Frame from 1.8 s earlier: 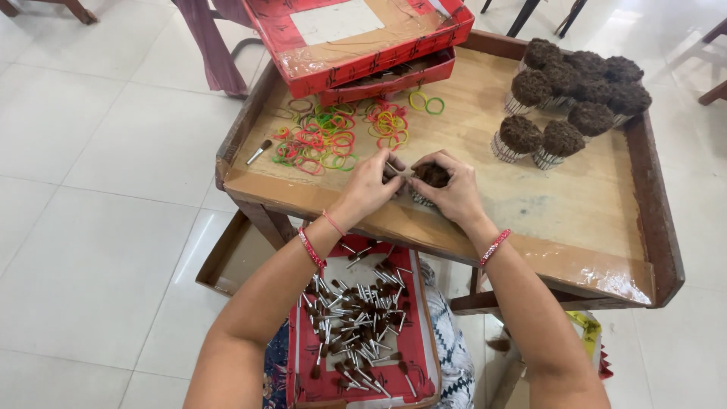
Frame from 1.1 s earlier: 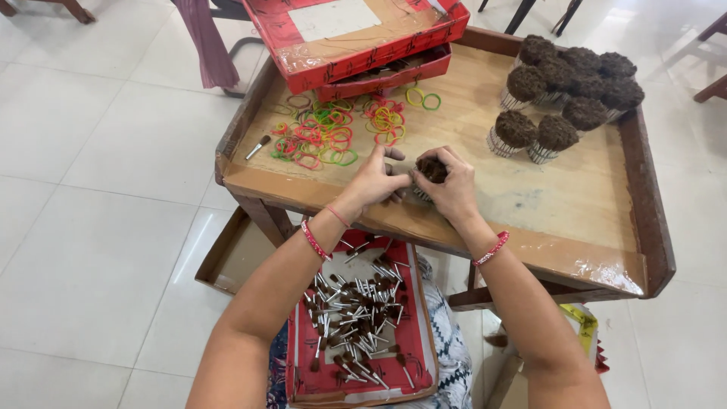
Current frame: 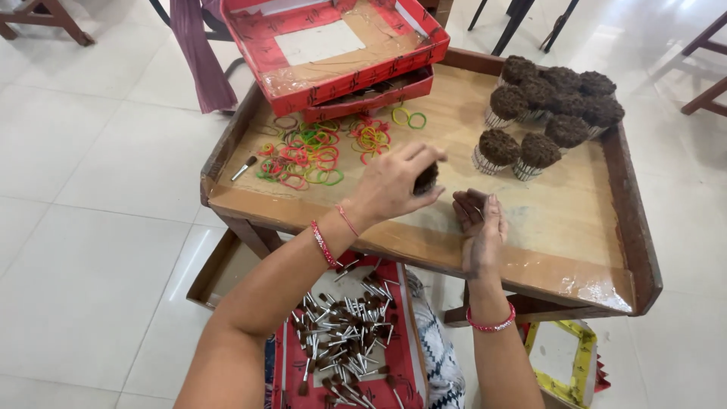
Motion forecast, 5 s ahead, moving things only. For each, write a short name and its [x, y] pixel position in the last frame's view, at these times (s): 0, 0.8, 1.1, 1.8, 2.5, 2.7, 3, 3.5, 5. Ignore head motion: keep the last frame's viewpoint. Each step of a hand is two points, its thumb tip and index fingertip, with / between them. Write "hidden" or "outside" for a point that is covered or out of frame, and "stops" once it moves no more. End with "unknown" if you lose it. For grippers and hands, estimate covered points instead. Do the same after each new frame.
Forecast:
rubber-banded bundle of brown brush heads: [424, 178] [425, 178] [426, 176] [427, 187] [429, 199] [440, 206] [438, 197] [434, 181] [412, 183]
left hand: [437, 198]/[439, 163] [435, 201]/[438, 163] [434, 200]/[434, 166] [442, 203]/[434, 197] [446, 210]/[445, 186] [440, 198]/[429, 192] [434, 199]/[429, 189] [437, 196]/[446, 167] [348, 297]/[348, 285]
right hand: [496, 197]/[474, 192] [495, 201]/[476, 199] [490, 203]/[475, 202] [484, 200]/[472, 201] [457, 203]/[452, 192] [446, 213]/[439, 191] [463, 210]/[453, 187] [478, 214]/[479, 199] [378, 325]/[370, 320]

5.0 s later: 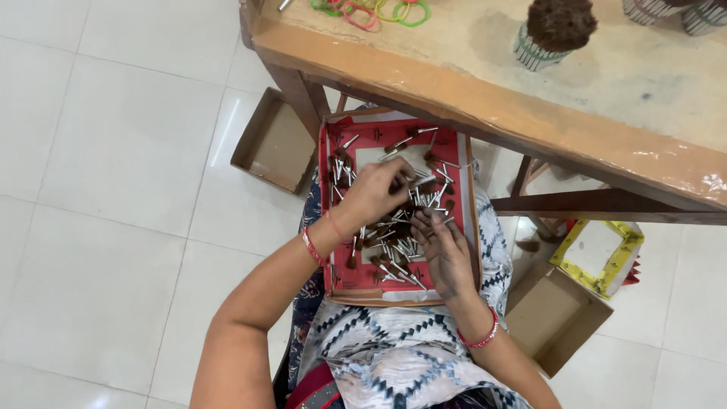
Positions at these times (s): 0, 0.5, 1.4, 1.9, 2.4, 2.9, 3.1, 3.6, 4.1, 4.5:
bunch of brush heads with silver ferrules: hidden [435, 236] [427, 240] [417, 228] [422, 229] [429, 226] [419, 229] stops
left hand: [409, 188]/[410, 174] [402, 206]/[403, 194] [384, 211]/[385, 198] [398, 252]/[408, 242] [402, 238]/[417, 227] [410, 255]/[420, 240] [408, 228]/[408, 206] [367, 183]/[371, 169] [369, 161]/[366, 151] [382, 208]/[381, 196]
right hand: [438, 220]/[428, 213] [442, 233]/[435, 240] [428, 235]/[416, 236] [424, 224]/[412, 220] [430, 219]/[416, 214] [427, 219]/[407, 219] [422, 224]/[412, 216] [411, 229]/[405, 227] [408, 227]/[400, 232] [410, 226]/[400, 225]

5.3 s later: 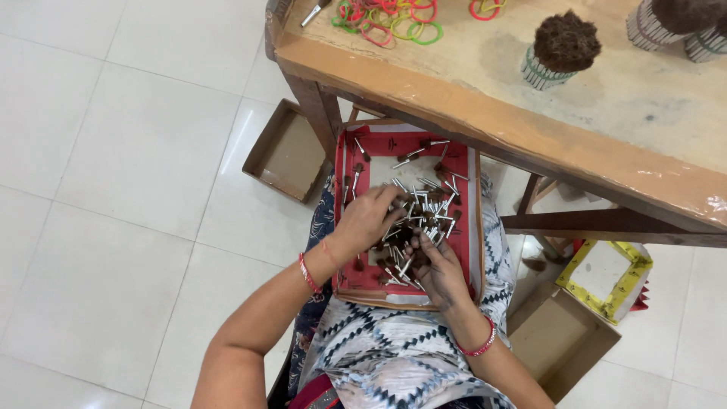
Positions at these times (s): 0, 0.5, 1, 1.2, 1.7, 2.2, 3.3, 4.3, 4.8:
bunch of brush heads with silver ferrules: [426, 243] [428, 253] [420, 245] [420, 249] [444, 243] [444, 248] [448, 247] [426, 258] [440, 255]
left hand: [405, 215]/[403, 198] [410, 257]/[424, 242] [420, 268]/[440, 230] [399, 191]/[400, 175] [420, 213]/[424, 202] [424, 197]/[436, 188] [440, 203]/[435, 191] [426, 278]/[450, 243] [413, 217]/[419, 207]
right hand: [426, 238]/[415, 232] [437, 238]/[420, 237] [418, 245]/[410, 239] [416, 244]/[406, 237] [443, 235]/[434, 229] [444, 240]/[433, 238] [451, 239]/[443, 230] [420, 260]/[414, 256] [435, 248]/[428, 245]

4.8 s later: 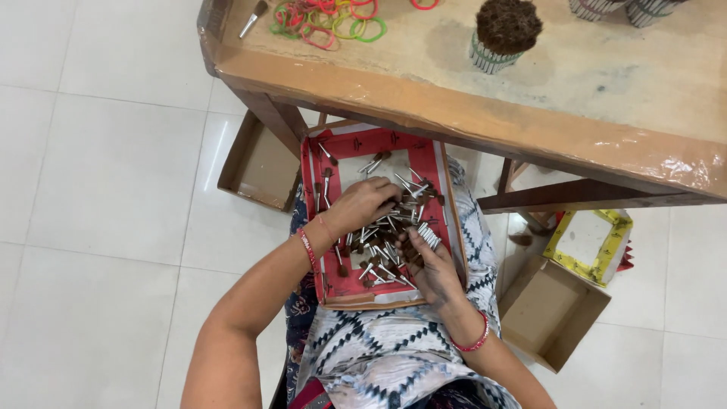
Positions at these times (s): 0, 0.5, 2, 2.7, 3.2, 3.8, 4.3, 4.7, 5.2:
left hand: [391, 207]/[396, 196] [407, 247]/[403, 227] [406, 233]/[417, 224] [407, 261]/[413, 246] [373, 206]/[373, 188] [369, 211]/[369, 198] [398, 199]/[399, 185] [413, 244]/[417, 233] [412, 215]/[413, 197]
right hand: [416, 234]/[410, 232] [416, 233]/[407, 227] [426, 228]/[411, 226] [421, 235]/[410, 229] [411, 239]/[406, 243] [416, 234]/[409, 232] [419, 238]/[413, 234] [425, 235]/[416, 231] [426, 231]/[423, 223]

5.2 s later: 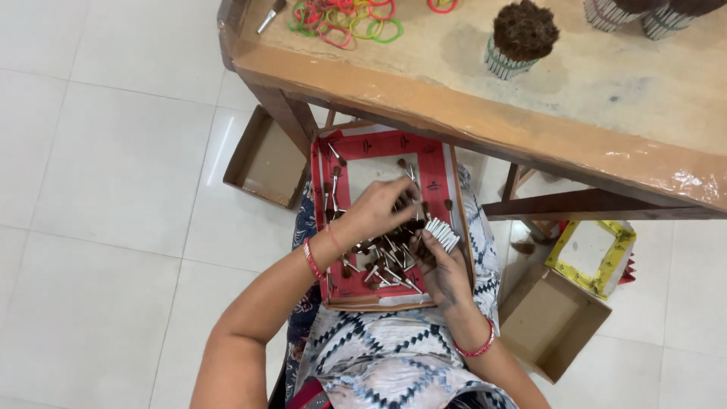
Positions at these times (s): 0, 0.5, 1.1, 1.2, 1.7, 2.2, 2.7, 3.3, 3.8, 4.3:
bunch of brush heads with silver ferrules: [436, 240] [440, 239] [445, 244] [444, 246] [428, 248] [421, 255] [436, 247] [453, 254] [456, 253] [437, 241]
left hand: [417, 220]/[418, 202] [421, 236]/[424, 217] [418, 166]/[430, 147] [425, 206]/[432, 187] [344, 163]/[354, 152] [417, 218]/[437, 212] [419, 261]/[426, 230] [402, 245]/[418, 226] [398, 231]/[396, 221] [393, 229]/[389, 217]
right hand: [430, 236]/[427, 228] [433, 235]/[427, 222] [437, 239]/[430, 238] [438, 237]/[430, 233] [419, 247]/[415, 242] [413, 254]/[410, 249] [428, 244]/[425, 235] [435, 248]/[429, 248] [445, 246]/[443, 238] [430, 233]/[424, 230]

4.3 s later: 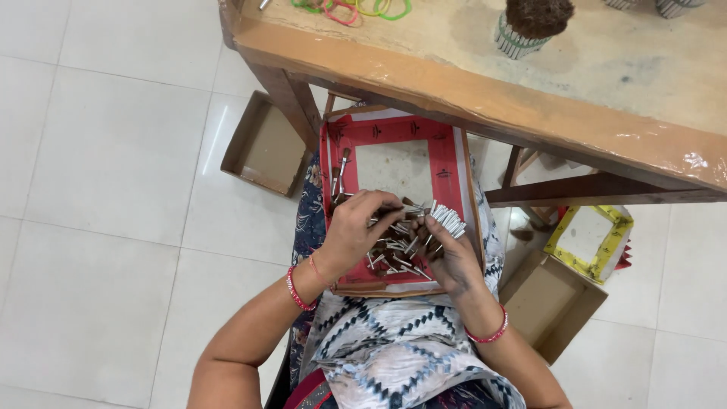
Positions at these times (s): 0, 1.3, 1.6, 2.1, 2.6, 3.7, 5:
bunch of brush heads with silver ferrules: [441, 227] [433, 227] [427, 249] [433, 240] [433, 232] [463, 232] [430, 226]
left hand: [398, 215]/[394, 202] [416, 257]/[415, 204] [418, 273]/[442, 232] [374, 172]/[377, 158] [369, 218]/[367, 203] [392, 237]/[398, 219] [407, 209]/[406, 195]
right hand: [434, 219]/[427, 216] [426, 223]/[418, 217] [411, 240]/[409, 233] [429, 227]/[420, 231] [421, 227]/[416, 226] [454, 222]/[449, 221] [420, 227]/[416, 220]

